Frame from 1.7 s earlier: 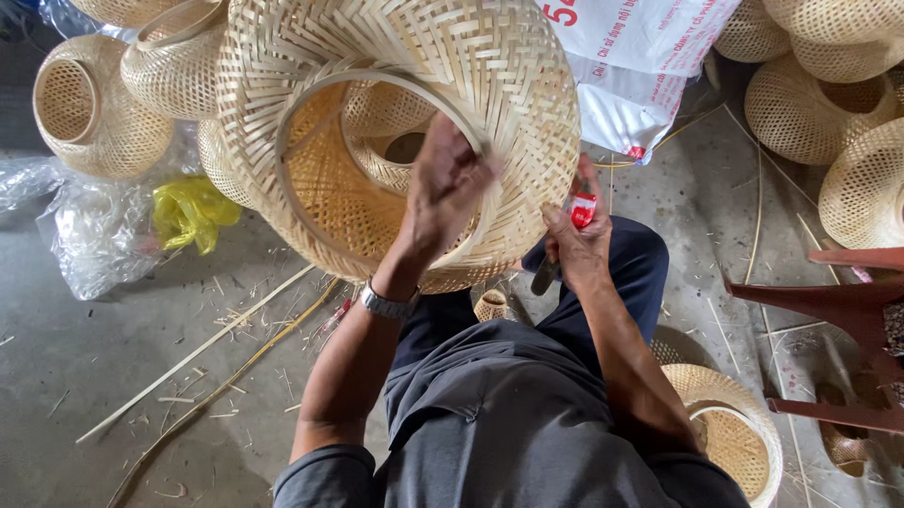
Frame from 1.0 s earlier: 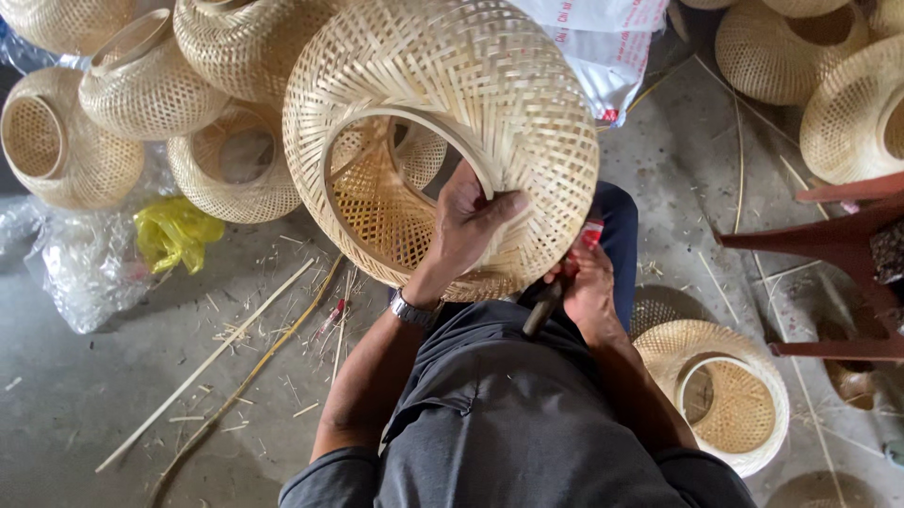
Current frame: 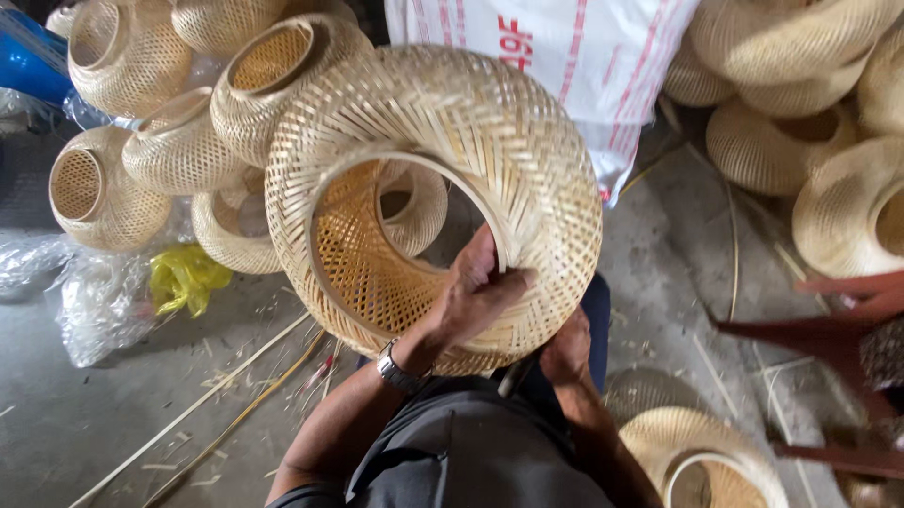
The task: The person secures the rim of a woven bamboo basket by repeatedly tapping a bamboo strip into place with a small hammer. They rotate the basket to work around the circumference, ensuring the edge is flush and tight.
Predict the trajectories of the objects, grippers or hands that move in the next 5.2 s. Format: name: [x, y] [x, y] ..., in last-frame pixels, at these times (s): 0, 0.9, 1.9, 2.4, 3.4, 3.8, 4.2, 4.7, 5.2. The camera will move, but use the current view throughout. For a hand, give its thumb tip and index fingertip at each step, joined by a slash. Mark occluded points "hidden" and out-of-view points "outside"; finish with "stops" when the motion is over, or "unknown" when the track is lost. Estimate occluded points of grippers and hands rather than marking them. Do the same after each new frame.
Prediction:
woven bamboo basket: [434, 209] [439, 227] [365, 133] [349, 131] [343, 132] [343, 127] [334, 133] stops
knife with red-wrapped blade: [520, 370] [605, 350] [574, 216] [572, 212] [577, 203] [588, 199] [575, 211] [569, 209] [571, 203]
left hand: [532, 275]/[534, 218] [528, 263]/[526, 235] [505, 192]/[499, 149] [498, 191]/[492, 148] [494, 194]/[487, 147] [489, 186]/[482, 141] [484, 186]/[484, 146] [487, 188]/[482, 148] [491, 187]/[482, 156]
right hand: [563, 301]/[544, 273] [627, 311]/[608, 301] [541, 224]/[553, 178] [533, 213]/[546, 167] [529, 218]/[538, 170] [539, 208]/[544, 159] [526, 225]/[535, 171] [532, 216]/[538, 169] [523, 209]/[532, 164]

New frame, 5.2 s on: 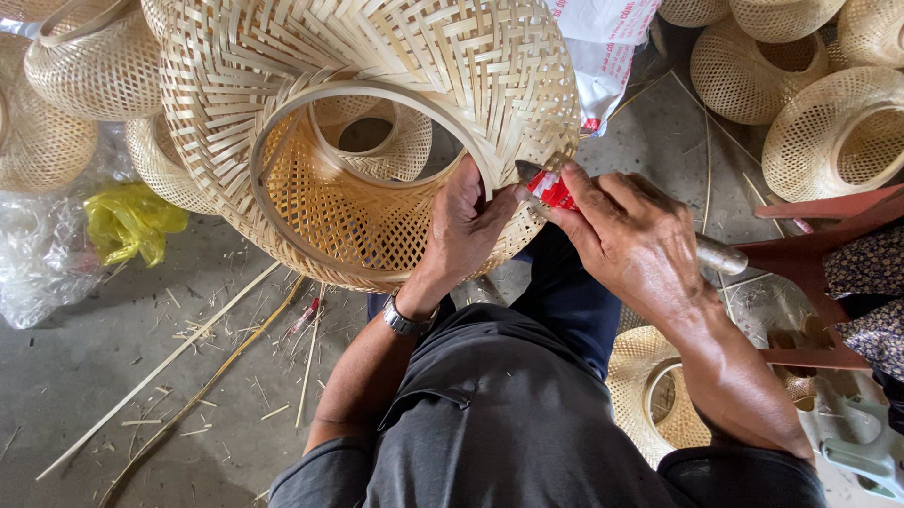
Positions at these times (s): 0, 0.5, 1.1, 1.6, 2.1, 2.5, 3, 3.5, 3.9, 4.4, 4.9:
knife with red-wrapped blade: [605, 210] [606, 209] [601, 210] [606, 211] [593, 218] [577, 221] [596, 154] [606, 173] [583, 180] [665, 103] [598, 196]
left hand: [522, 189]/[517, 158] [522, 192]/[516, 157] [513, 194]/[515, 155] [499, 191]/[502, 162] [470, 171]/[481, 149] [470, 172]/[482, 149] [477, 178]/[490, 154] [496, 189]/[495, 171] [499, 187]/[497, 167] [476, 187]/[484, 172] [451, 164]/[470, 149]
right hand: [555, 213]/[568, 170] [551, 212]/[565, 165] [551, 215]/[556, 171] [555, 222]/[561, 168] [545, 230]/[545, 176] [530, 228]/[516, 161] [578, 147]/[563, 96] [569, 175]/[568, 99] [544, 197]/[521, 139] [649, 89]/[679, 23] [575, 183]/[574, 155]

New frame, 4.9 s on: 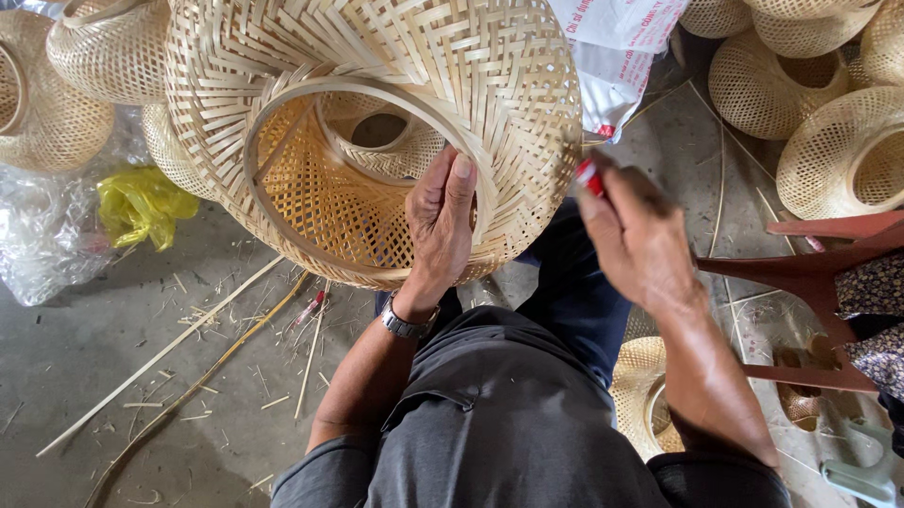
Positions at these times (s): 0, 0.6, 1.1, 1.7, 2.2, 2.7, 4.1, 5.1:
woven bamboo basket: [373, 117] [369, 120] [367, 118] [365, 115] [364, 118] [356, 116] [364, 114] [345, 113]
knife with red-wrapped blade: [610, 202] [570, 226] [571, 221] [600, 210] [604, 205] [598, 219] [576, 226] [569, 217]
left hand: [465, 161]/[485, 148] [479, 171]/[483, 141] [480, 174]/[478, 137] [484, 176]/[484, 137] [483, 181]/[484, 141] [471, 171]/[472, 137] [481, 174]/[483, 142] [489, 178]/[481, 138]
right hand: [588, 188]/[588, 160] [540, 226]/[556, 187] [538, 220]/[561, 183] [547, 208]/[567, 163] [550, 214]/[558, 160] [543, 217]/[559, 170] [548, 220]/[549, 218] [550, 209]/[559, 195]

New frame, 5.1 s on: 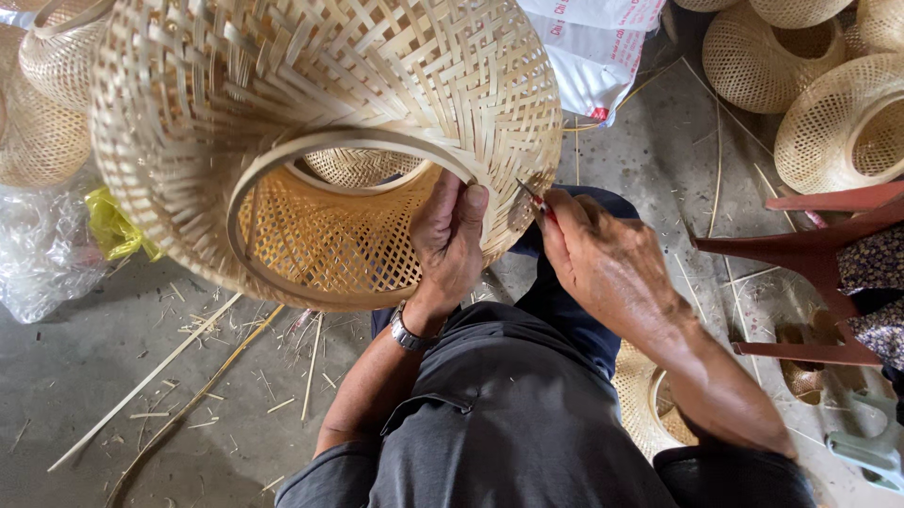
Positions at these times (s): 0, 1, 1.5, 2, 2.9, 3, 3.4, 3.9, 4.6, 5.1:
woven bamboo basket: [326, 133] [300, 140] [314, 135] [318, 129] [323, 130] [325, 128] [327, 129] [339, 123] stops
knife with red-wrapped blade: [565, 226] [559, 211] [562, 204] [564, 221] [557, 216] [561, 203] [557, 222] [558, 236] [563, 239] [555, 247]
left hand: [479, 191]/[469, 148] [483, 193]/[471, 159] [481, 187]/[471, 149] [469, 184]/[456, 144] [471, 186]/[454, 143] [472, 189]/[454, 146] [465, 189]/[462, 160] [467, 196]/[453, 183] [468, 194]/[450, 189] [471, 189]/[448, 181]
right hand: [545, 218]/[554, 203] [547, 195]/[573, 201] [535, 199]/[541, 181] [537, 210]/[548, 202] [539, 200]/[553, 200] [545, 196]/[556, 198] [534, 218]/[541, 212] [534, 230]/[527, 212] [548, 239]/[540, 215] [538, 241]/[534, 220]

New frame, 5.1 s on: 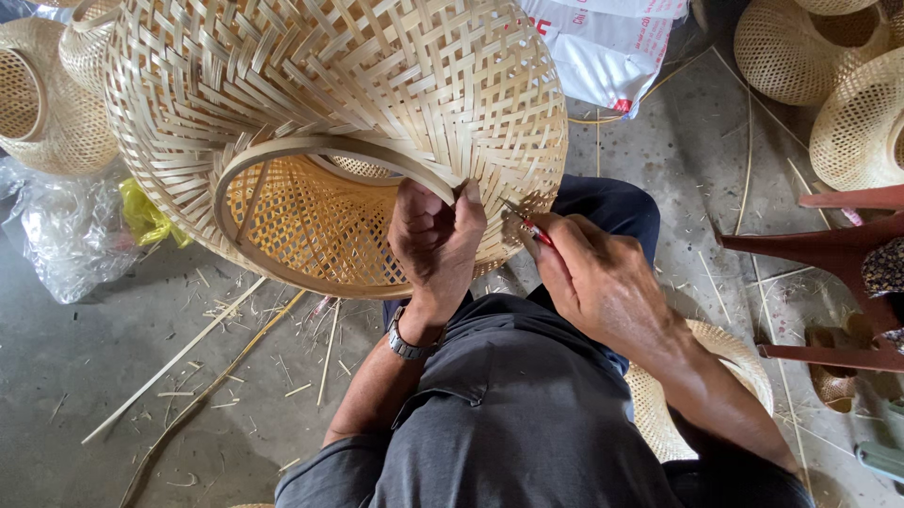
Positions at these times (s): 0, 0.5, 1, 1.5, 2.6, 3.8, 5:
knife with red-wrapped blade: [558, 250] [551, 240] [548, 236] [548, 237] [595, 205] [599, 197] [570, 210]
left hand: [473, 189]/[450, 180] [478, 188]/[457, 184] [478, 184]/[461, 179] [493, 197]/[464, 173] [500, 192]/[478, 169] [498, 194]/[479, 172] [489, 184]/[471, 154]
right hand: [540, 244]/[537, 221] [538, 242]/[547, 231] [528, 235]/[539, 209] [529, 240]/[537, 214] [545, 222]/[535, 180] [548, 223]/[524, 182] [536, 225]/[515, 173]

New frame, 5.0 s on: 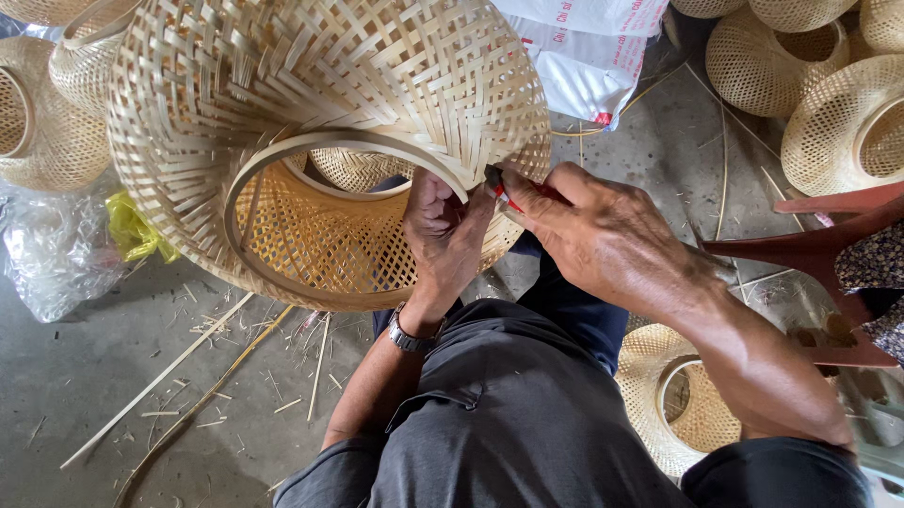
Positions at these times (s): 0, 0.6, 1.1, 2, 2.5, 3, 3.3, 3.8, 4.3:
woven bamboo basket: [329, 135] [312, 143] [304, 146] [329, 141] [342, 144] [343, 146] [354, 148] [350, 139] [355, 121]
knife with red-wrapped blade: [565, 210] [563, 217] [527, 208] [551, 242] [566, 224] [557, 224] [567, 224] [564, 235] [572, 217]
left hand: [487, 188]/[469, 159] [475, 180]/[456, 159] [466, 181]/[441, 160] [439, 181]/[430, 170] [437, 187]/[420, 154] [461, 189]/[439, 156] [375, 155]/[403, 130] [421, 112]/[426, 93] [460, 135]/[460, 126]
right hand: [533, 225]/[511, 176] [521, 222]/[495, 187] [492, 223]/[468, 187] [518, 257]/[486, 213] [521, 213]/[545, 155] [504, 222]/[536, 145] [521, 218]/[530, 179] [531, 219]/[540, 193] [506, 206]/[547, 133]

